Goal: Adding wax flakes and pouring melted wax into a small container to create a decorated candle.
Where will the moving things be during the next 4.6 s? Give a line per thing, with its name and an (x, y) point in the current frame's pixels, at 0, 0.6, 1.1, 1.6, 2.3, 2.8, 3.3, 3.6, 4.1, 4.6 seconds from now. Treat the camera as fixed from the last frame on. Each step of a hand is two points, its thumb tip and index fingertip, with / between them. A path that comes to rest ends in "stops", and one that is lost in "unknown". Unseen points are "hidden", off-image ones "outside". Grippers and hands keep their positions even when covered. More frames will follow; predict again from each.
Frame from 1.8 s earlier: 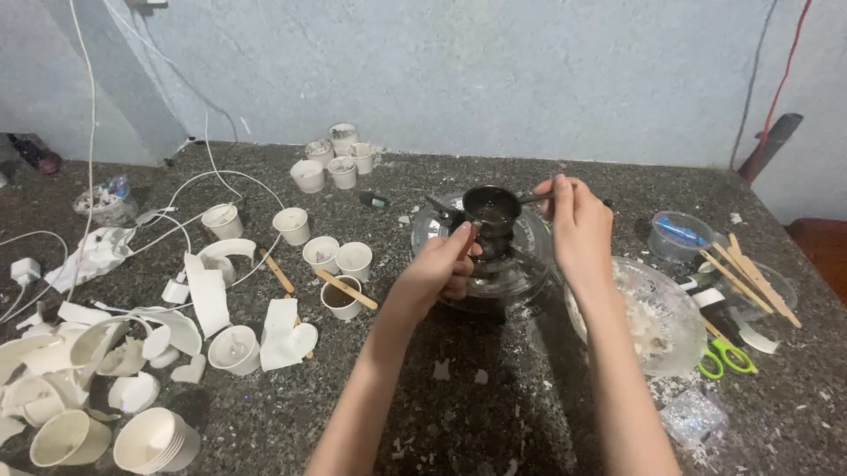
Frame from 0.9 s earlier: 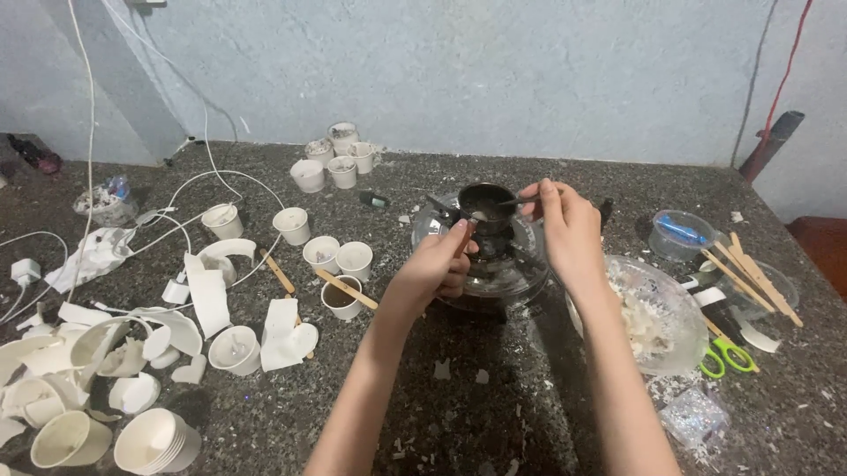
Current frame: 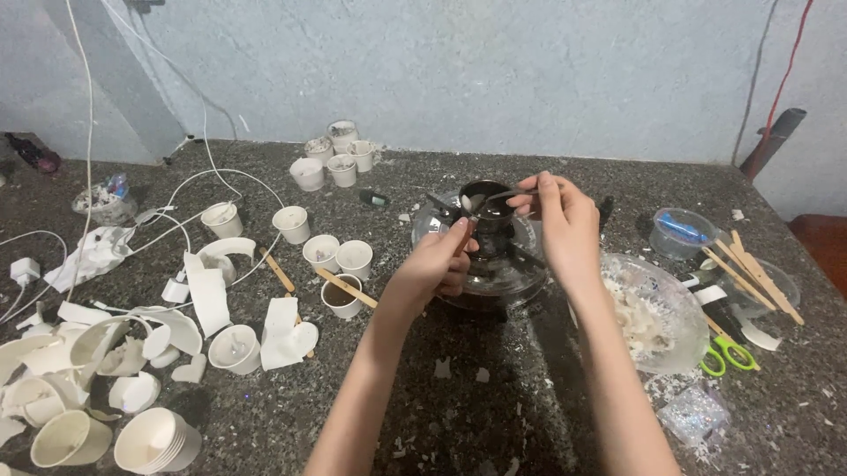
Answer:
thin dark metal stirring tool: (510, 194) (511, 199) (505, 194) (510, 188) (505, 191) (520, 191) (506, 198) (514, 206) (498, 207) (511, 210)
right hand: (550, 172)/(521, 188) (544, 171)/(515, 192) (542, 171)/(516, 185) (552, 169)/(528, 178) (547, 170)/(520, 180) (561, 168)/(536, 175) (537, 171)/(509, 185) (549, 173)/(527, 204) (521, 183)/(511, 199) (531, 179)/(518, 209)

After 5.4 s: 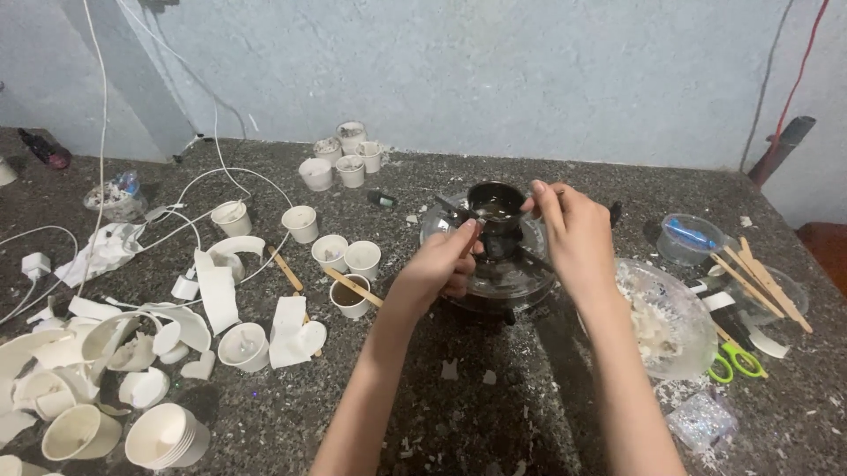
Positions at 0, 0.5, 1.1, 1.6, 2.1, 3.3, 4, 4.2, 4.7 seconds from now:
right hand: (542, 183)/(526, 213) (545, 181)/(533, 205) (552, 179)/(540, 205) stops

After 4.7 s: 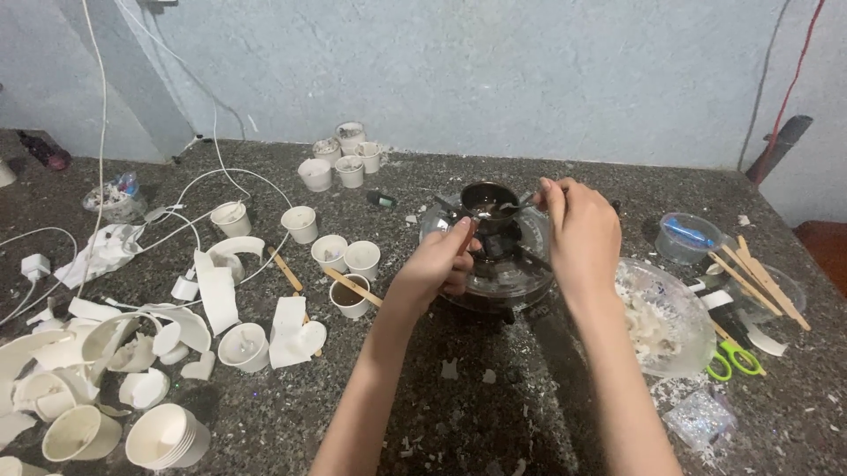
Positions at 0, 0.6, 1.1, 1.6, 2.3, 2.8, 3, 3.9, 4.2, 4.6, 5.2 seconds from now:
thin dark metal stirring tool: (523, 205) (521, 209) (522, 208) (524, 207) (524, 208) (522, 206) (520, 205) (514, 205) (508, 203) (504, 210) (521, 201)
right hand: (548, 178)/(540, 206) (543, 180)/(536, 210) (546, 177)/(539, 207) (546, 179)/(540, 209) (544, 180)/(539, 210) (539, 181)/(532, 205) (535, 186)/(528, 204) (533, 185)/(521, 201) (530, 186)/(518, 199) (536, 183)/(514, 205) (543, 179)/(529, 200)

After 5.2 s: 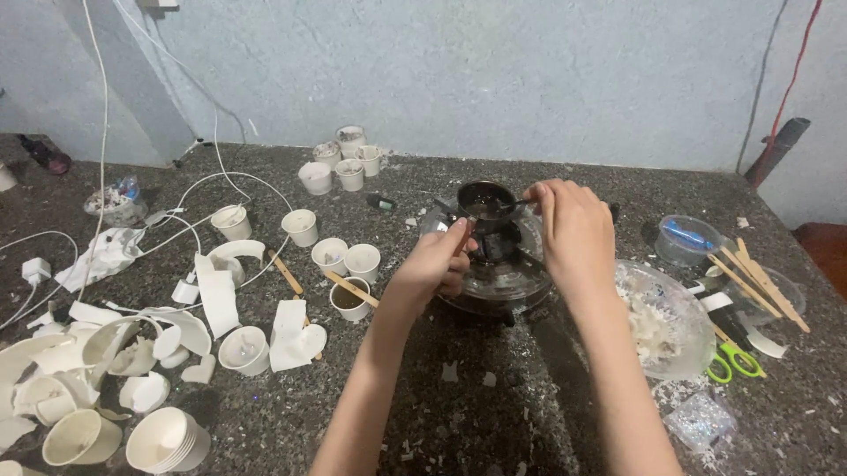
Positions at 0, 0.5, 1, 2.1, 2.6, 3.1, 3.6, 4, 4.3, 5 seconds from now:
thin dark metal stirring tool: (520, 204) (508, 199) (509, 194) (503, 213) (510, 212) (524, 203) (509, 209) (512, 195) (519, 200) (510, 207)
right hand: (542, 182)/(528, 203) (529, 193)/(509, 196) (544, 188)/(516, 183) (531, 193)/(507, 207) (541, 185)/(515, 203) (545, 189)/(521, 199) (536, 187)/(509, 202) (545, 184)/(520, 185) (551, 177)/(522, 191) (536, 190)/(516, 204)

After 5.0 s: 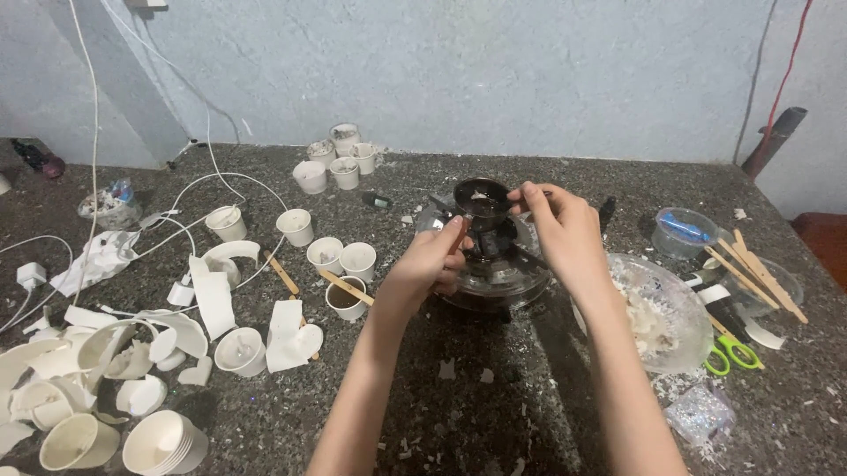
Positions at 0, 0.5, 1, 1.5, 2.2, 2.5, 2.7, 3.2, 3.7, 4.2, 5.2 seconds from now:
right hand: (529, 184)/(509, 199) (535, 185)/(512, 197) (530, 191)/(509, 199) (530, 194)/(513, 206) (528, 194)/(516, 210) (523, 191)/(509, 210) (518, 194)/(510, 210) (510, 197)/(499, 214) (519, 190)/(506, 210) (520, 192)/(508, 211) (539, 182)/(529, 202)

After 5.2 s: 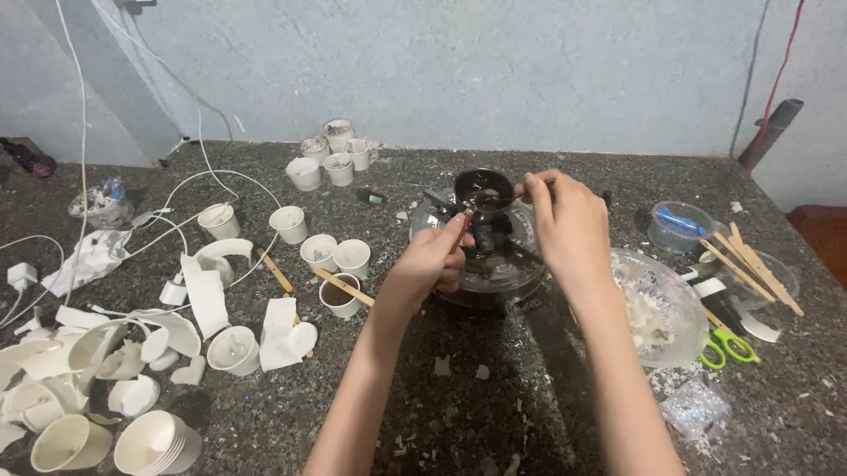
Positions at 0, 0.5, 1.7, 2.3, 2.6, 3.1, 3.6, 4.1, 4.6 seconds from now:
thin dark metal stirring tool: (507, 200) (506, 197) (501, 195) (514, 195) (517, 200) (490, 202) (488, 198) (505, 204) (504, 201)
right hand: (532, 175)/(522, 196) (534, 174)/(525, 194) (525, 176)/(514, 192) (540, 169)/(531, 191) (541, 171)/(528, 196) (510, 180)/(494, 201) (514, 175)/(492, 197) (534, 165)/(519, 194) (529, 178)/(510, 183)

